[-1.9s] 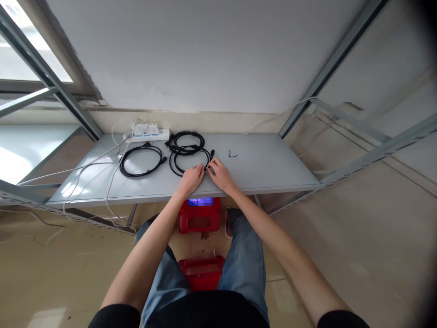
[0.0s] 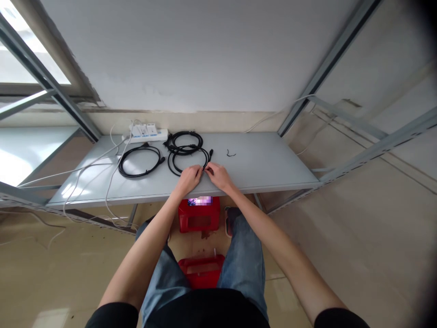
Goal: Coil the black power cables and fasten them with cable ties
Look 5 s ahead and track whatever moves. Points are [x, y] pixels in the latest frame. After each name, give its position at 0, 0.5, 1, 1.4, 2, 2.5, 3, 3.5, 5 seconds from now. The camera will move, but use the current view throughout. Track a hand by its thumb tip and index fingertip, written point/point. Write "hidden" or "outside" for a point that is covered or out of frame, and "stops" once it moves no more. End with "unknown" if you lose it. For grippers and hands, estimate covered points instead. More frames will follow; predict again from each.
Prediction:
left hand: [201, 169]/[201, 175] [200, 168]/[201, 170] [199, 166]/[200, 169] [198, 165]/[197, 168] [202, 167]/[203, 168] [198, 166]/[199, 155] [202, 169]/[198, 150] [200, 168]/[193, 147] [203, 170]/[201, 172]

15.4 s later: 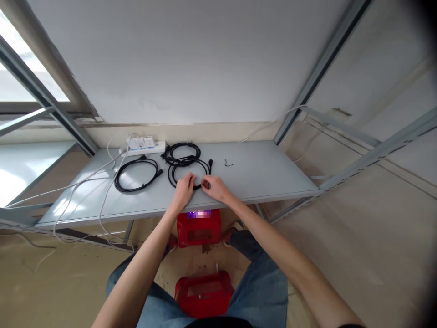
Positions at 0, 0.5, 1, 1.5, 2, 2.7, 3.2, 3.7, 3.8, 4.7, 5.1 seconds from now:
left hand: [195, 177]/[195, 182] [197, 178]/[195, 185] [200, 185]/[200, 187] stops
right hand: [203, 186]/[202, 187] [211, 191]/[202, 190] [205, 185]/[206, 189] [201, 185]/[203, 187] [202, 188]/[203, 189] [205, 186]/[204, 189] [207, 189]/[204, 190] [207, 187]/[207, 189] [206, 187]/[207, 189] [206, 190]/[203, 188] [204, 186]/[204, 189]

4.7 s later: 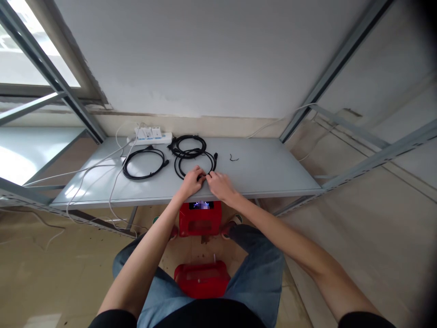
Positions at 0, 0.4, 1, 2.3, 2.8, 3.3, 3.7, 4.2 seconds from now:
coiled black power cable: [195, 166] [195, 166] [195, 166] [194, 165] [208, 164] [186, 169] [189, 165] [188, 172]
black twist tie: [206, 176] [208, 177] [207, 178] hidden [213, 181] [169, 178] [173, 182] [179, 188]
left hand: [204, 177]/[206, 179] [204, 177]/[206, 178] [204, 178]/[208, 178] [206, 174]/[200, 179] [210, 176]/[202, 178] [166, 169]/[177, 165] [166, 166]/[177, 165] [180, 163]/[174, 170]
right hand: [211, 182]/[208, 180] [210, 178]/[209, 182] [209, 178]/[209, 182] [236, 162]/[234, 159] [238, 163]/[237, 162] stops

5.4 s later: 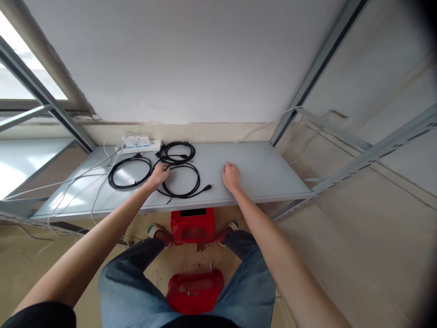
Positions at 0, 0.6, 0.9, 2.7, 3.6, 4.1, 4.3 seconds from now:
coiled black power cable: [179, 179] [177, 172] [184, 169] [183, 168] [193, 173] [192, 169] [196, 177]
black twist tie: [169, 200] [169, 186] [169, 180] [170, 189] hidden hidden hidden
left hand: [171, 172]/[173, 168] [181, 161]/[182, 160] [188, 157]/[194, 154] [177, 149]/[175, 150] [176, 168]/[180, 163] [184, 180]/[172, 166] [183, 178]/[173, 166]
right hand: [226, 168]/[224, 168] [225, 168]/[224, 168] [225, 168]/[224, 168] [226, 167]/[225, 168] [225, 167]/[223, 167] [208, 182]/[205, 184] [202, 194]/[200, 197]

